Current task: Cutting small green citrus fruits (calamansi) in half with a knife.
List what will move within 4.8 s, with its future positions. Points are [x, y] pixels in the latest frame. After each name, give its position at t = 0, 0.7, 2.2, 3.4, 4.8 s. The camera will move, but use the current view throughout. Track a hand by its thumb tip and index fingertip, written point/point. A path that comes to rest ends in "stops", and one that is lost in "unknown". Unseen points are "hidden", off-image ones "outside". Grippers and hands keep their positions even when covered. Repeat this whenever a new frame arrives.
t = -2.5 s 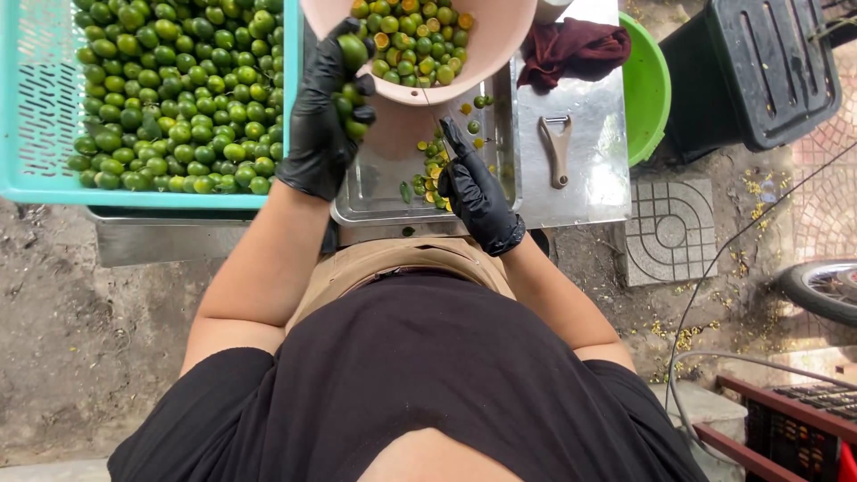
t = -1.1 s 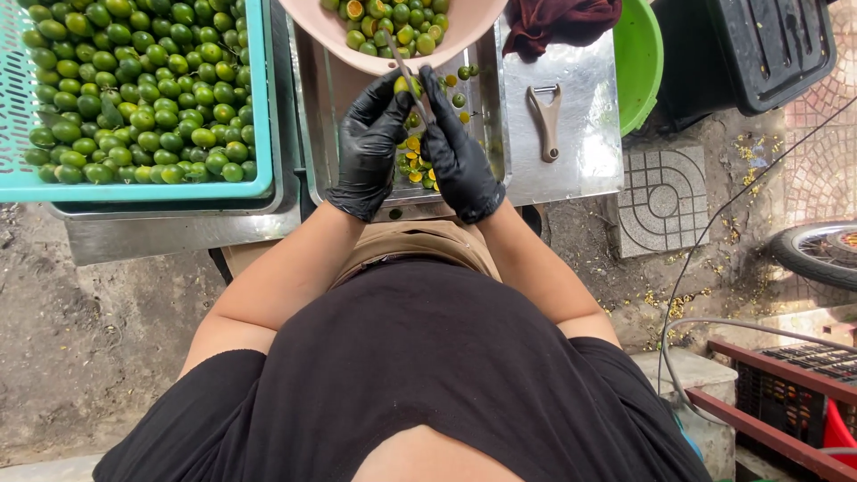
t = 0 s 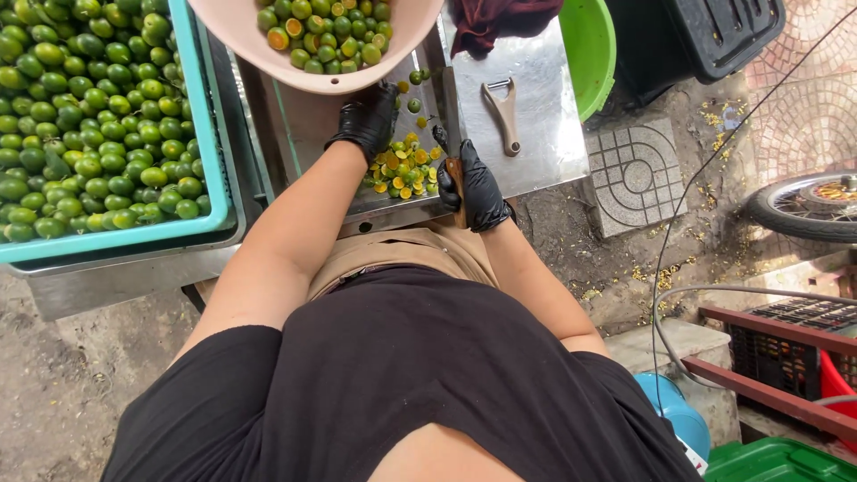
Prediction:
small knife with wooden handle: [451, 166] [408, 129] [412, 144] [412, 124] [367, 129]
handful of green calamansi: hidden [385, 85] hidden [331, 73] [348, 92]
left hand: [392, 109]/[390, 90] [383, 93]/[383, 73] [273, 145]/[299, 141] [343, 87]/[333, 47] [340, 108]/[345, 80]
right hand: [470, 142]/[441, 160] [425, 169]/[421, 122] [418, 159]/[413, 121] [426, 159]/[416, 117] [387, 174]/[386, 116]

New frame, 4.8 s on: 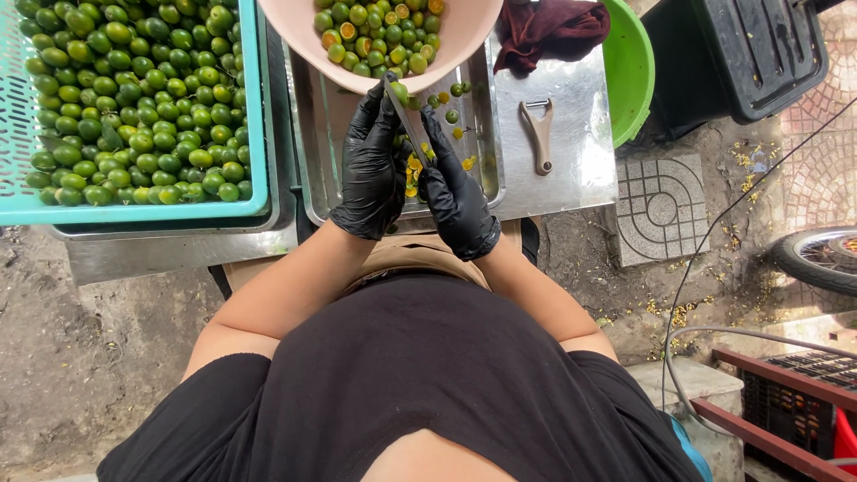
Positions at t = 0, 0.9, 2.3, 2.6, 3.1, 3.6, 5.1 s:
small knife with wooden handle: [411, 130] [444, 119] [457, 144] [449, 142] [437, 143] [438, 141] [406, 123]
handful of green calamansi: [398, 92] [344, 46] hidden hidden hidden hidden hidden
handful of green calamansi: hidden hidden hidden hidden hidden [163, 65] [401, 95]
left hand: [389, 107]/[395, 81] [347, 47]/[343, 16] unknown
right hand: [424, 175]/[431, 119] [453, 152]/[463, 108] [462, 169]/[456, 141] [459, 172]/[456, 141] [452, 177]/[447, 149] [450, 177]/[443, 146] [424, 170]/[427, 113]

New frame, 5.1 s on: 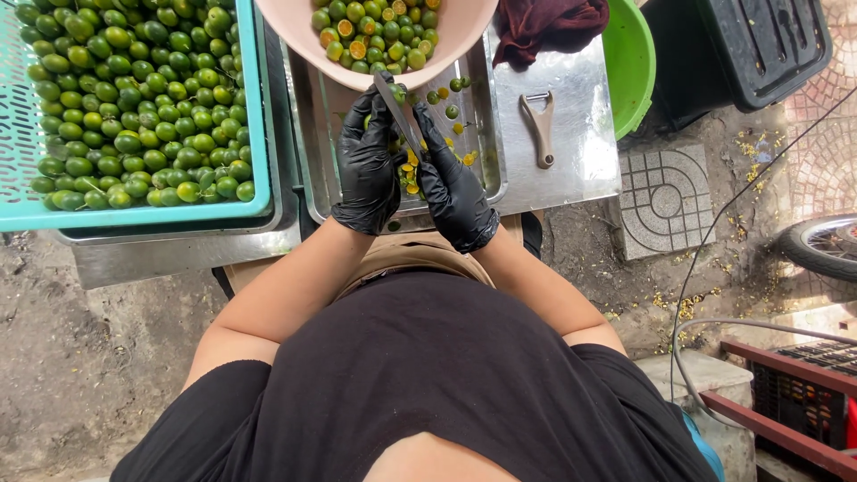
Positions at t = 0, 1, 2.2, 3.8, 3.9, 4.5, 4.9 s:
small knife with wooden handle: [403, 122] [440, 112] [452, 132] [453, 132] [454, 131] [438, 141] [440, 122]
handful of green calamansi: [398, 94] [376, 45] [338, 29] hidden hidden hidden hidden
handful of green calamansi: hidden hidden hidden hidden hidden [176, 97] [354, 109]
left hand: [380, 107]/[385, 84] [384, 54]/[381, 18] [327, 21]/outside [209, 40]/[205, 33] [218, 83]/[204, 78] [131, 39]/[174, 54] [342, 62]/[360, 63]
right hand: [422, 169]/[424, 112] [448, 155]/[448, 116] [437, 168]/[448, 123] [464, 144]/[449, 142] [461, 150]/[449, 144] [448, 162]/[440, 143] [452, 161]/[441, 123]

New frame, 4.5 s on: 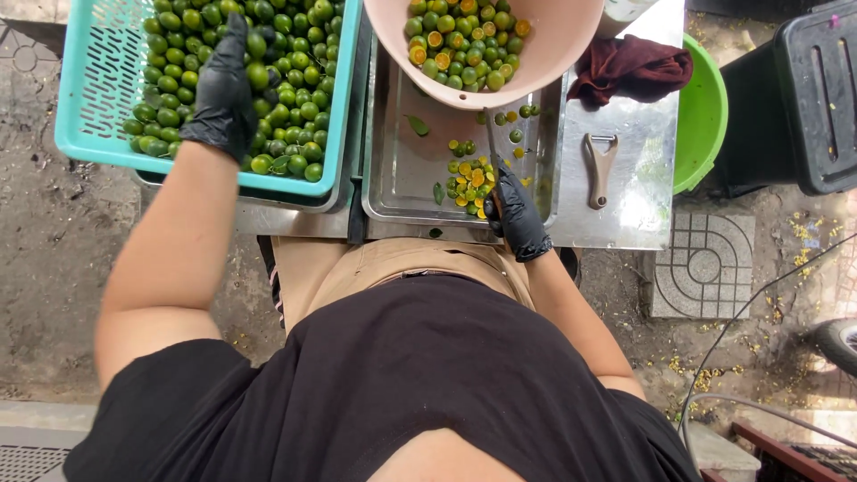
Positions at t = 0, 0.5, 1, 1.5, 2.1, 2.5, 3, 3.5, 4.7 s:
small knife with wooden handle: [493, 158] [504, 142] [500, 143] [485, 138] [487, 80] [501, 138] [495, 137] [489, 140] [488, 146]
handful of green calamansi: [258, 75] [427, 115] [453, 128] [455, 121] [465, 111] [414, 31] [445, 122] [439, 120] [408, 67]
left hand: [233, 15]/[265, 35] [427, 70]/[441, 73] [453, 91]/[470, 66] [460, 104]/[466, 70] [466, 116]/[471, 96] [421, 31]/[427, 4] [457, 87]/[466, 51] [447, 85]/[457, 57] [389, 8]/[412, 22]
right hand: [500, 181]/[494, 161] [509, 181]/[504, 142] [508, 180]/[511, 128] [492, 181]/[507, 131] [491, 136]/[501, 89] [505, 175]/[508, 139] [498, 176]/[505, 133] [490, 179]/[503, 133] [494, 183]/[499, 146]

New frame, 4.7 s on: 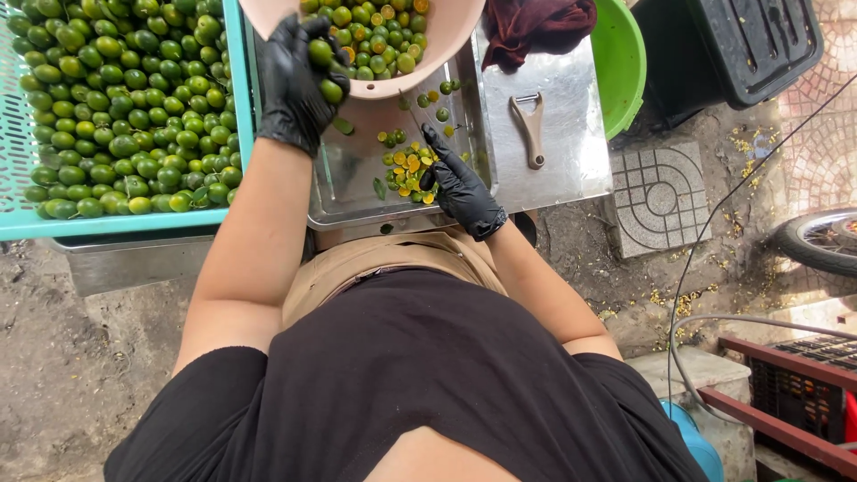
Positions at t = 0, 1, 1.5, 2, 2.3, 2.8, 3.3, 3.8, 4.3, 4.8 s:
small knife with wooden handle: [422, 134] [401, 123] [388, 71] [419, 120] [424, 133] [425, 124] [409, 119] [430, 94] [426, 121] [389, 111]
handful of green calamansi: [325, 70] [394, 132] [395, 150] [328, 51] [348, 42] [383, 81] [387, 77] [381, 73] [354, 44] [373, 66]
left hand: [290, 13]/[319, 24] [378, 97]/[394, 83] [390, 108]/[398, 92] [308, 18]/[332, 12] [336, 34]/[343, 10] [377, 77]/[379, 39] [379, 88]/[378, 53] [374, 74]/[375, 47] [336, 45]/[343, 21] [359, 81]/[365, 55]
right hand: [436, 170]/[434, 132] [413, 161]/[418, 112] [407, 114]/[405, 69] [434, 147]/[422, 122] [433, 166]/[438, 122] [437, 162]/[448, 108] [430, 163]/[431, 105] [433, 125]/[437, 76] [439, 154]/[436, 119] [409, 155]/[416, 98]

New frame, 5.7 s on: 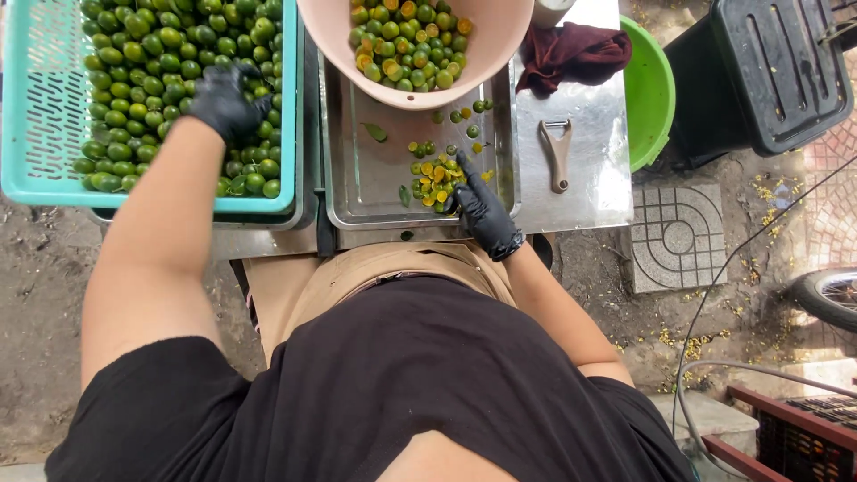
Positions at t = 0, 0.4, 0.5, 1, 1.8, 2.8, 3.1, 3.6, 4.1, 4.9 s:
small knife with wooden handle: [454, 167] [418, 197] [416, 196] [400, 209] [440, 169] [430, 156] [447, 159] [445, 148] [424, 113] [460, 136]
handful of green calamansi: hidden hidden hidden hidden [176, 63] [346, 105] [377, 132] [398, 137] [413, 121] [381, 70]
left hand: [261, 78]/[239, 54] [261, 111]/[257, 90] [265, 116]/[259, 99] [289, 117]/[275, 116] [152, 42]/[179, 25] [313, 83]/[349, 70] [356, 90]/[387, 72] [390, 109]/[406, 76] [414, 131]/[413, 104] [385, 50]/[387, 21]
right hand: [459, 190]/[461, 153] [435, 210]/[420, 194] [436, 211]/[420, 194] [413, 223]/[403, 202] [463, 196]/[448, 173] [460, 190]/[438, 161] [471, 187]/[448, 153] [463, 180]/[453, 132] [435, 158]/[438, 111] [470, 169]/[468, 133]

